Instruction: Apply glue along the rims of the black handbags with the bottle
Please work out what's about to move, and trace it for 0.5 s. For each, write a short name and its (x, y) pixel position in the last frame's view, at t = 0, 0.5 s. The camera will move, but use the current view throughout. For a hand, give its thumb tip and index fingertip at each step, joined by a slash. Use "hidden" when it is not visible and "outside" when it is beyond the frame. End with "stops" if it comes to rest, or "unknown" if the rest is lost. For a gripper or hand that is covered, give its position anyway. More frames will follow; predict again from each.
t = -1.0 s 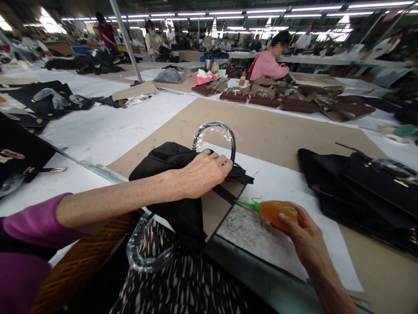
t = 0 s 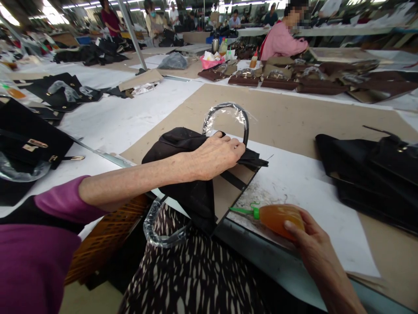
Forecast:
amber glue bottle with green nozzle: (280, 220) (272, 230)
right hand: (284, 219)/(284, 207) (275, 232)/(276, 215)

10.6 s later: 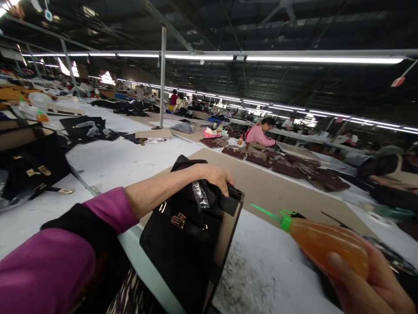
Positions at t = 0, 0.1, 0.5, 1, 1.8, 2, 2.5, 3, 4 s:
amber glue bottle with green nozzle: (325, 247) (321, 244) (304, 233) (296, 235) (292, 244) (290, 246) (283, 267) (272, 294) (274, 273)
black handbag with plastic-wrapped handles: (189, 232) (190, 232) (186, 235) (187, 237) (187, 237) (186, 236) (189, 233) (190, 230) (197, 186)
left hand: (226, 197)/(224, 193) (227, 198)/(225, 195) (224, 202)/(223, 199) (224, 203)/(223, 199) (224, 203)/(224, 201) (224, 203)/(225, 201) (224, 203)/(224, 202) (223, 202)/(224, 202) (225, 171)/(226, 172)

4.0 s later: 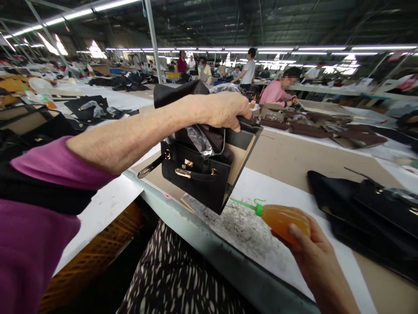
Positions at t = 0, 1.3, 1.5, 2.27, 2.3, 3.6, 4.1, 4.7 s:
amber glue bottle with green nozzle: (285, 222) (258, 202) (256, 204) (258, 209) (258, 209) (258, 213) (260, 221) (259, 230)
black handbag with plastic-wrapped handles: (204, 150) (189, 173) (188, 177) (186, 181) stops
left hand: (233, 131)/(235, 131) (219, 169)/(218, 167) (217, 173)/(216, 171) (211, 181)/(214, 180) (210, 181)/(214, 180) (212, 181)/(215, 180) stops
right hand: (289, 221)/(288, 210) (257, 203)/(265, 193) (255, 207)/(263, 196) (258, 205)/(262, 199) (258, 206)/(261, 200) (259, 210)/(262, 204) (260, 216)/(260, 209) (262, 227)/(259, 216)

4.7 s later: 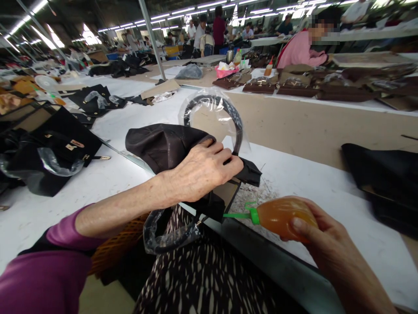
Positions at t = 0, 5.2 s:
black handbag with plastic-wrapped handles: (195, 171) outside

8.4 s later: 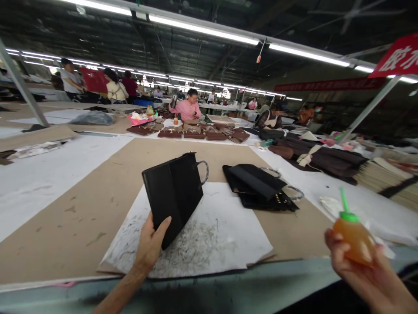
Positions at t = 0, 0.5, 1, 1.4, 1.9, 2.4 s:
amber glue bottle with green nozzle: (353, 238) (259, 182) (254, 175) (249, 172) (237, 169) (236, 172)
black handbag with plastic-wrapped handles: (174, 194) (204, 204) (213, 216) (207, 212) (196, 212) (203, 209)
left hand: (170, 215)/(164, 205) (187, 245)/(186, 222) (189, 246)/(189, 226) (188, 245)/(186, 226) (188, 185)/(193, 179) (213, 185)/(222, 179)
right hand: (359, 247)/(337, 230) (268, 183)/(254, 175) (261, 176)/(246, 169) (257, 172)/(241, 166) (247, 169)/(235, 163) (244, 167)/(236, 164)

